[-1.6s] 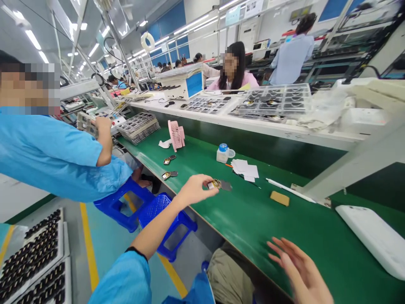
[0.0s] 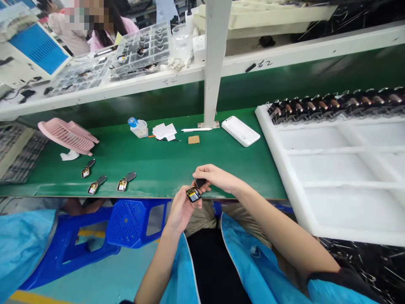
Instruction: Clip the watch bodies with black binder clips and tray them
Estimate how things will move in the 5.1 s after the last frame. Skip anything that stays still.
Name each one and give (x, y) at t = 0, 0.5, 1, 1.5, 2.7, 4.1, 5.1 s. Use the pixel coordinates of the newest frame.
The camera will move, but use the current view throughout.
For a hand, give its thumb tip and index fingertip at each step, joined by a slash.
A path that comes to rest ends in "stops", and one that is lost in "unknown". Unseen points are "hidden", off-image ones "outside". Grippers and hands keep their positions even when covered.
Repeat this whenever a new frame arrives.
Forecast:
rose-gold watch body with black screen: (194, 194) (193, 201) (201, 205) (204, 210) (204, 206) (204, 210) (202, 211)
left hand: (186, 187)/(193, 192) (183, 191)/(191, 198) (197, 205)/(196, 206) (203, 216)/(196, 213) (205, 214)/(199, 214) (207, 222)/(200, 219) (205, 220)/(199, 220)
right hand: (189, 175)/(198, 181) (201, 190)/(205, 189) (216, 208)/(210, 202) (216, 218)/(207, 210) (217, 214)/(210, 205) (213, 217)/(209, 211) (211, 220)/(207, 213)

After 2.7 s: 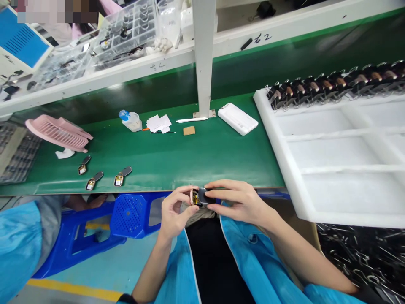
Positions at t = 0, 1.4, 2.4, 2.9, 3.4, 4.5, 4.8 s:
rose-gold watch body with black screen: (197, 198) (197, 202) (196, 202) (195, 203) (195, 202) (194, 202) (200, 207)
left hand: (198, 205)/(193, 206) (200, 213)/(193, 211) (198, 212)/(193, 212) (199, 212)/(193, 211) (200, 212)/(194, 210) (200, 211)/(193, 209) (205, 220)/(199, 217)
right hand: (210, 205)/(203, 197) (206, 208)/(202, 203) (203, 211)/(199, 204) (203, 212)/(199, 205) (203, 211)/(198, 206) (200, 204)/(196, 200) (202, 205)/(200, 209)

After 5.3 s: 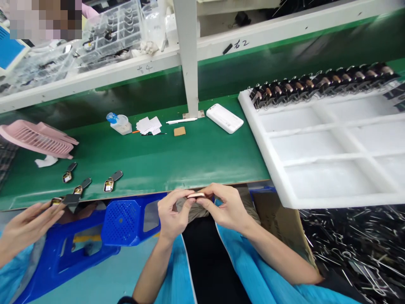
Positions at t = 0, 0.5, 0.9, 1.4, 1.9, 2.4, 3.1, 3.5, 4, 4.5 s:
rose-gold watch body with black screen: (196, 196) (206, 195) (215, 196) (212, 193) (222, 193) (228, 200) (231, 194) (222, 190) (199, 189) (199, 186)
black binder clip: hidden hidden hidden hidden hidden hidden outside (252, 207) (214, 193) (207, 190)
left hand: (192, 197)/(194, 194) (202, 198)/(208, 193) (217, 200)/(218, 186) (211, 196)/(205, 187) (220, 197)/(215, 187) (229, 203)/(224, 193) (232, 193)/(227, 182) (224, 193)/(218, 181) (199, 189)/(197, 179) (202, 186)/(196, 176)
right hand: (197, 196)/(200, 201) (206, 196)/(202, 196) (219, 191)/(213, 195) (210, 197)/(208, 189) (227, 199)/(221, 191) (331, 213)/(332, 208) outside (263, 224)/(250, 205) (224, 195)/(212, 192) (215, 193)/(204, 188)

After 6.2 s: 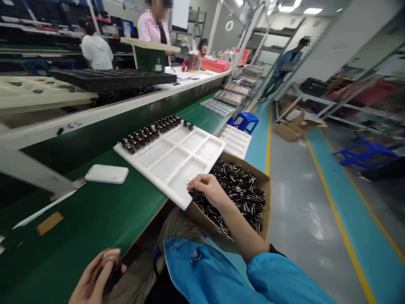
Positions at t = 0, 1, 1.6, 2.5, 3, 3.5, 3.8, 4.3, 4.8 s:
rose-gold watch body with black screen: (112, 256) (108, 282) (127, 282) (189, 128) hidden hidden hidden hidden hidden
black binder clip: (115, 275) outside (115, 294) (186, 131) hidden hidden hidden hidden hidden
black binder clip: (192, 188) (117, 266) (139, 273) (191, 126) hidden hidden hidden hidden hidden
left hand: (118, 256)/(114, 248) (112, 281)/(113, 265) (123, 270)/(124, 246) (94, 257)/(72, 256) outside outside outside outside outside
right hand: (191, 183)/(195, 188) (117, 252)/(124, 247) (138, 274)/(138, 262) (190, 130)/(193, 128) unknown

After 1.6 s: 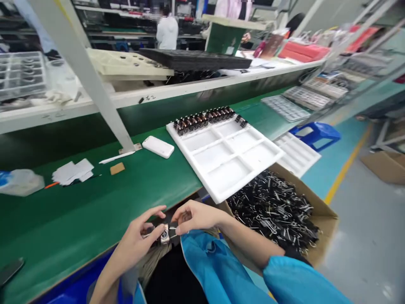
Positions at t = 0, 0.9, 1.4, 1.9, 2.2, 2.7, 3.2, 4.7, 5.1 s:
rose-gold watch body with black screen: (165, 234) (241, 122) hidden hidden hidden hidden hidden hidden hidden
rose-gold watch body with black screen: (8, 274) (8, 274) (8, 274) outside (47, 275) (115, 240) (118, 244) (123, 250) (121, 256)
black binder clip: (155, 237) (237, 124) hidden hidden hidden hidden hidden hidden hidden
black binder clip: (174, 232) (244, 121) hidden hidden hidden hidden hidden hidden hidden
left hand: (164, 224)/(164, 206) (139, 204)/(127, 196) (112, 237)/(103, 231) (2, 297)/outside (53, 271)/(43, 267) (130, 239)/(121, 230) (107, 241)/(122, 238) (126, 257)/(126, 259) (131, 262)/(128, 265)
right hand: (175, 233)/(173, 224) (242, 125)/(245, 123) unknown

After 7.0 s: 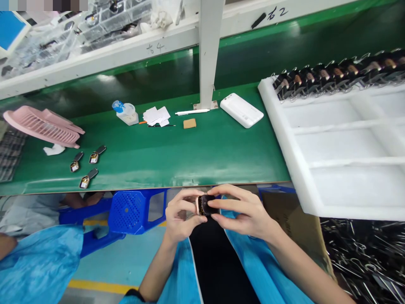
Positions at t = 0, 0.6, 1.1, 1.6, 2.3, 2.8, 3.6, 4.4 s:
rose-gold watch body with black screen: (203, 205) (204, 205) (204, 206) (204, 205) (203, 206) (202, 206) (205, 219) (217, 202)
left hand: (208, 220)/(200, 215) (208, 218)/(201, 215) (208, 219)/(200, 215) (208, 219)/(201, 214) (208, 219)/(200, 215) (209, 221)/(199, 215) (212, 230)/(204, 228) (210, 202)/(211, 199)
right hand: (215, 211)/(209, 206) (214, 213)/(207, 209) (214, 214)/(208, 209) (213, 214)/(208, 208) (212, 215)/(206, 209) (213, 216)/(204, 210) (206, 217)/(201, 207) (221, 203)/(214, 200)

